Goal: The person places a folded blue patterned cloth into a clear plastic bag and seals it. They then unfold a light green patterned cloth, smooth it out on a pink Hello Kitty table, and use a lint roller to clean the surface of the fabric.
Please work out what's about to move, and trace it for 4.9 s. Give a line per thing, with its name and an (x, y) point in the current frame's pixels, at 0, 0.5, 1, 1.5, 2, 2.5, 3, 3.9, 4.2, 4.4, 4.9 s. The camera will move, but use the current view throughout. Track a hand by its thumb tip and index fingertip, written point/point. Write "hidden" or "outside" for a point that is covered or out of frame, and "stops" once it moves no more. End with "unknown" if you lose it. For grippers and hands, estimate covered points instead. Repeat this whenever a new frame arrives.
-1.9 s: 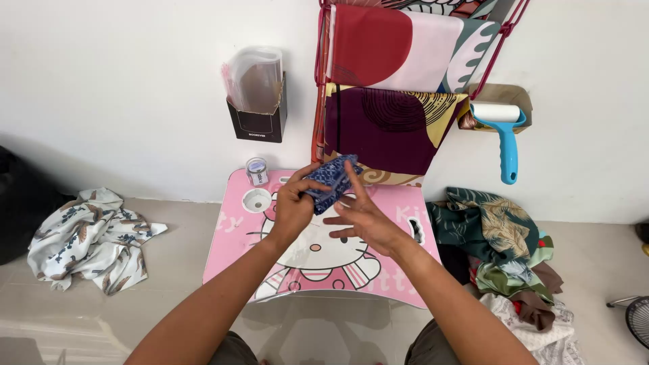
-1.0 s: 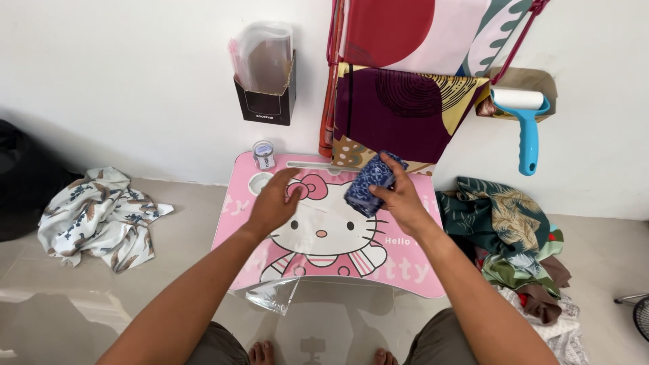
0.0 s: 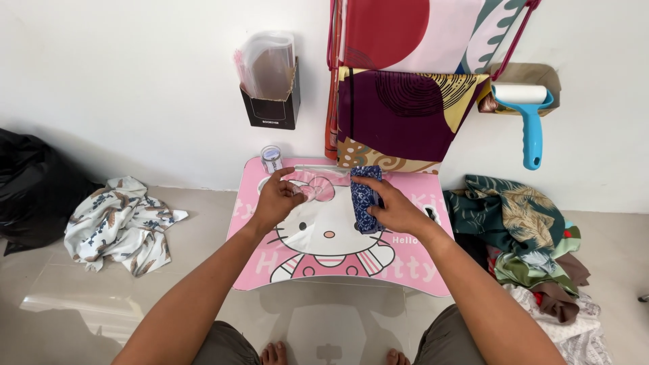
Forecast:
folded blue patterned cloth: (366, 200) (363, 198) (360, 200) (360, 214) (355, 221) (359, 230) (358, 215) (365, 206) (380, 207) (381, 209) (366, 183)
clear plastic bag with white label: (311, 206) (314, 204) (322, 201) (331, 208) (334, 212) (336, 216) (347, 199) (342, 180) (378, 194) (388, 193) (357, 160)
left hand: (304, 199)/(293, 172) (309, 205)/(311, 183) (310, 201)/(319, 183) (317, 204)/(329, 185) (328, 219)/(342, 190) (333, 227)/(353, 198) (334, 212)/(354, 191) (329, 176)/(337, 176) (381, 197)/(370, 186) (376, 185)/(372, 185) (353, 162)/(353, 161)
right hand: (371, 210)/(351, 175) (370, 210)/(347, 180) (368, 213)/(344, 184) (370, 227)/(343, 209) (368, 231)/(339, 218) (367, 238)/(342, 223) (364, 219)/(363, 167) (373, 214)/(373, 174) (387, 218)/(400, 156) (393, 218)/(408, 153) (378, 207)/(409, 153)

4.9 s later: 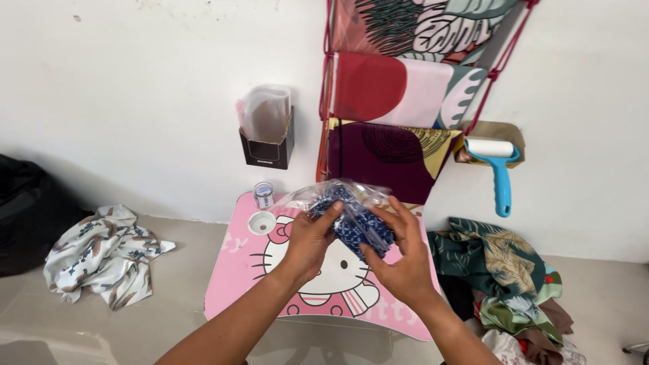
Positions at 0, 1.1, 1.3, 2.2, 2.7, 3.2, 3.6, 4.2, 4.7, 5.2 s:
folded blue patterned cloth: (352, 223) (339, 219) (342, 211) (330, 214) (324, 212) (327, 213) (327, 219) (330, 223) (330, 217) (337, 219)
clear plastic bag with white label: (340, 206) (325, 193) (331, 199) (332, 213) (333, 212) (336, 216) (336, 220) (333, 224) (338, 227) (348, 237)
left hand: (340, 204)/(341, 202) (339, 206)/(339, 202) (356, 218)/(358, 209) (307, 202)/(332, 197) (304, 195)/(334, 196) (304, 190)/(329, 190) (302, 191)/(325, 195) (308, 190)/(327, 196) (316, 199)/(329, 197) (311, 204)/(344, 201)
right hand: (362, 247)/(390, 198) (357, 234)/(372, 216) (358, 234)/(369, 207) (359, 249)/(353, 226) (334, 253)/(342, 218) (334, 257)/(336, 232) (331, 262)/(333, 224) (352, 253)/(331, 229) (332, 262)/(325, 225) (341, 248)/(323, 231)

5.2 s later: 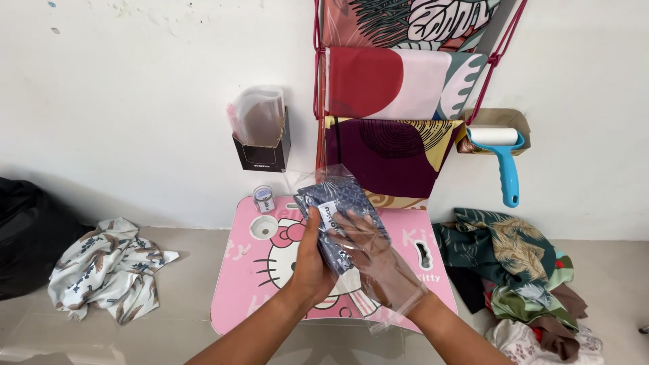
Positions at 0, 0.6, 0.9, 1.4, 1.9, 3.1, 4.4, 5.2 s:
folded blue patterned cloth: (341, 221) (332, 219) (330, 221) (331, 218) (336, 217) (335, 218) (323, 214) (302, 203)
clear plastic bag with white label: (353, 239) (345, 242) (342, 242) (343, 238) (351, 237) (351, 243) (342, 239) (321, 216)
left hand: (312, 208)/(347, 202) (277, 201)/(333, 198) (294, 203)/(328, 199) (290, 203)/(333, 198) (307, 218)/(342, 199) (308, 205)/(330, 201) (306, 204)/(320, 202) (267, 199)/(290, 190)
right hand: (346, 251)/(326, 234) (347, 252)/(319, 238) (348, 261)/(321, 233) (329, 244)/(322, 226) (375, 254)/(325, 231) (345, 242)/(328, 223) (361, 268)/(322, 232) (350, 272)/(334, 254)

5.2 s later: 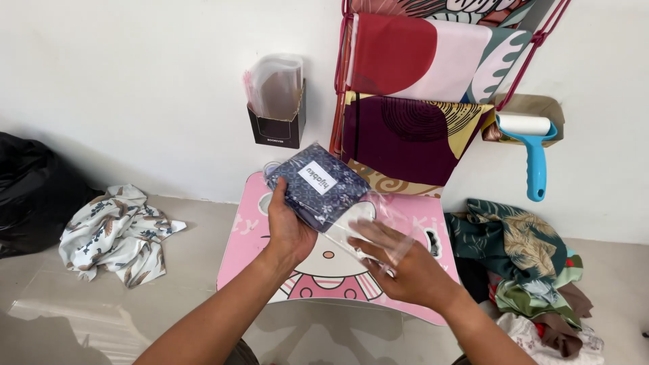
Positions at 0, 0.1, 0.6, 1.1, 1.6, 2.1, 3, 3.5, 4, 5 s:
folded blue patterned cloth: (317, 186) (312, 184) (329, 172) (358, 192) (362, 250) (363, 246) stops
clear plastic bag with white label: (337, 201) (331, 199) (355, 181) (385, 179) (366, 230) stops
left hand: (281, 179)/(305, 171) (275, 179)/(297, 167) (297, 178)/(316, 164) (363, 218)/(365, 248) (343, 235)/(341, 219) (342, 228)/(341, 220) (343, 226)/(341, 214) (339, 216)/(337, 211) (341, 229)/(339, 213) (337, 221)/(337, 217)
right hand: (363, 261)/(348, 241) (385, 269)/(370, 266) (348, 201)/(335, 198) (388, 190)/(378, 198) (380, 233)/(367, 230) (394, 235)/(392, 228) (394, 228)/(393, 225) (396, 228)/(394, 226) (395, 229)/(393, 223) (397, 230)/(400, 220)

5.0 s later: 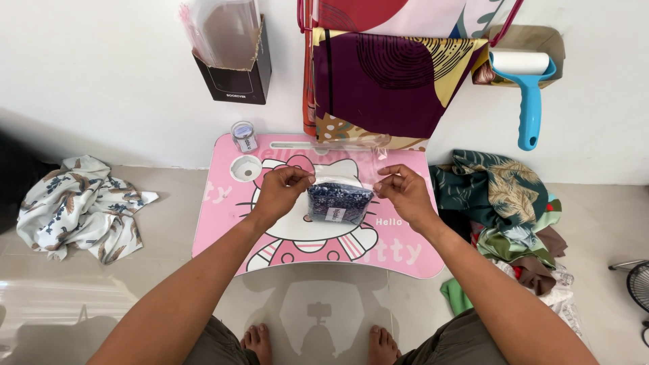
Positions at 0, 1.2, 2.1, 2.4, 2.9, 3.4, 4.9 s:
clear plastic bag with white label: (342, 187) (336, 201) (336, 205) (337, 205) (329, 202) stops
left hand: (311, 180)/(311, 176) (313, 186)/(303, 182) (309, 195)/(319, 182) (328, 215)/(324, 200) (318, 184)/(313, 198) (323, 205)/(303, 198) (320, 258)/(325, 188)
right hand: (376, 186)/(379, 175) (373, 192)/(367, 186) (361, 214)/(365, 201) (361, 208)/(361, 191) (340, 200)/(355, 173) (339, 202)/(350, 182) (319, 252)/(327, 184)

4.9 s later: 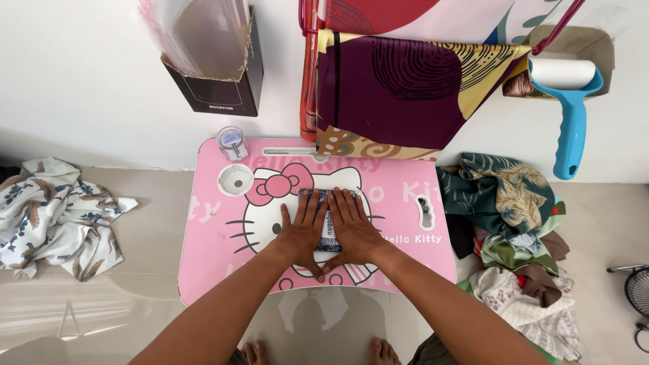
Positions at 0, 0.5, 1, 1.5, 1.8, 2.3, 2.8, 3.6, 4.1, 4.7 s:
folded blue patterned cloth: (328, 219) (329, 219) (329, 220) (329, 219) (329, 219) (329, 219) (328, 219) (333, 206) (333, 210) (368, 197)
clear plastic bag with white label: (328, 219) (329, 219) (329, 220) (329, 219) (329, 219) (329, 219) (328, 219) (333, 206) (333, 210) (368, 197)
left hand: (322, 284)/(326, 202) (323, 285)/(326, 204) (323, 285)/(326, 203) (335, 281)/(326, 202) (342, 258)/(326, 203) (338, 250)/(325, 203) (332, 230)/(323, 195) (316, 209)/(322, 186) (308, 218)/(309, 202) (336, 200)/(335, 180)
right hand: (321, 274)/(328, 197) (320, 274)/(328, 197) (320, 273)/(328, 198) (315, 238)/(328, 197) (321, 230)/(328, 196) (321, 231)/(328, 197) (328, 220)/(330, 192) (352, 207)/(351, 189) (353, 223)/(352, 206) (411, 215)/(412, 200)

